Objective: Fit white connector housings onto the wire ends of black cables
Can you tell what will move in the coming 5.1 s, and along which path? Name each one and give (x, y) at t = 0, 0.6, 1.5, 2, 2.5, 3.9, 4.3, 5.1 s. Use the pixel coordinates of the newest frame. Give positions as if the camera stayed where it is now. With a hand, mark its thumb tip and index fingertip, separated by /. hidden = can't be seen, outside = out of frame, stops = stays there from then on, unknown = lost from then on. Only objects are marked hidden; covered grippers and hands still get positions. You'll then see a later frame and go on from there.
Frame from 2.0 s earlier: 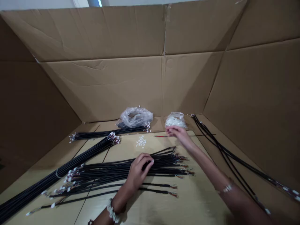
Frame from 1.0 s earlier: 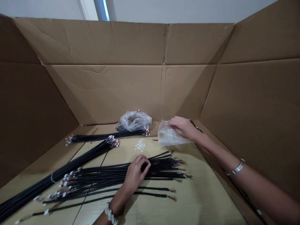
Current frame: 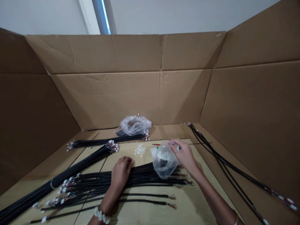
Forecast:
left hand: (131, 161)/(132, 163) (131, 160)/(133, 162) (157, 171)/(164, 169) (160, 164)/(162, 159) (159, 168)/(166, 164) (161, 161)/(162, 165) (156, 170)/(158, 171) (152, 162)/(150, 166)
right hand: (171, 145)/(167, 146) (170, 150)/(167, 152) (170, 152)/(165, 153) (170, 152)/(165, 149) (159, 170)/(152, 160) (171, 150)/(168, 152) (168, 152)/(165, 155) (168, 152)/(165, 155)

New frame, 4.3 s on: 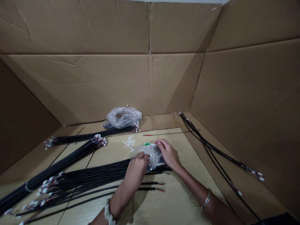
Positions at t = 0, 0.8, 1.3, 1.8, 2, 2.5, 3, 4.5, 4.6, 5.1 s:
left hand: (146, 160)/(149, 161) (140, 154)/(139, 158) (144, 163)/(147, 163) (143, 160)/(144, 161) (148, 153)/(146, 160) (145, 150)/(139, 161) (140, 162)/(141, 161) (138, 152)/(140, 151) (136, 150)/(131, 157) (122, 142)/(119, 156)

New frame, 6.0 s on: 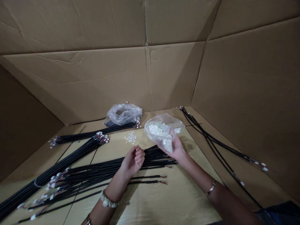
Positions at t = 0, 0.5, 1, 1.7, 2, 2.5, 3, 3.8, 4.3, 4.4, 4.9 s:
clear bag of white connector housings with green label: (163, 130) (156, 138) (156, 143) (156, 142) (157, 142) (156, 143) (157, 142) (158, 140) (156, 143) stops
left hand: (139, 147)/(134, 151) (142, 150)/(137, 151) (136, 149)/(134, 145) (137, 149)/(138, 143) (138, 149)/(140, 143) stops
right hand: (167, 129)/(161, 131) (163, 133)/(157, 127) (160, 139)/(158, 128) (160, 140)/(158, 126) (161, 139)/(158, 126) (161, 140)/(158, 126) (161, 139)/(158, 125) (163, 135)/(161, 124) (161, 139)/(158, 126) stops

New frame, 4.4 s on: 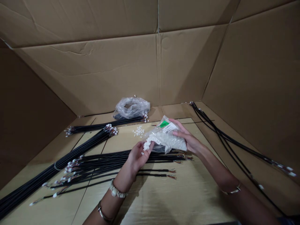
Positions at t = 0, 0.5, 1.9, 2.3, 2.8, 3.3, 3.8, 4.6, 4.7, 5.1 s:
right hand: (171, 134)/(168, 120) (171, 135)/(168, 121) (175, 128)/(172, 118) (174, 129)/(171, 119) stops

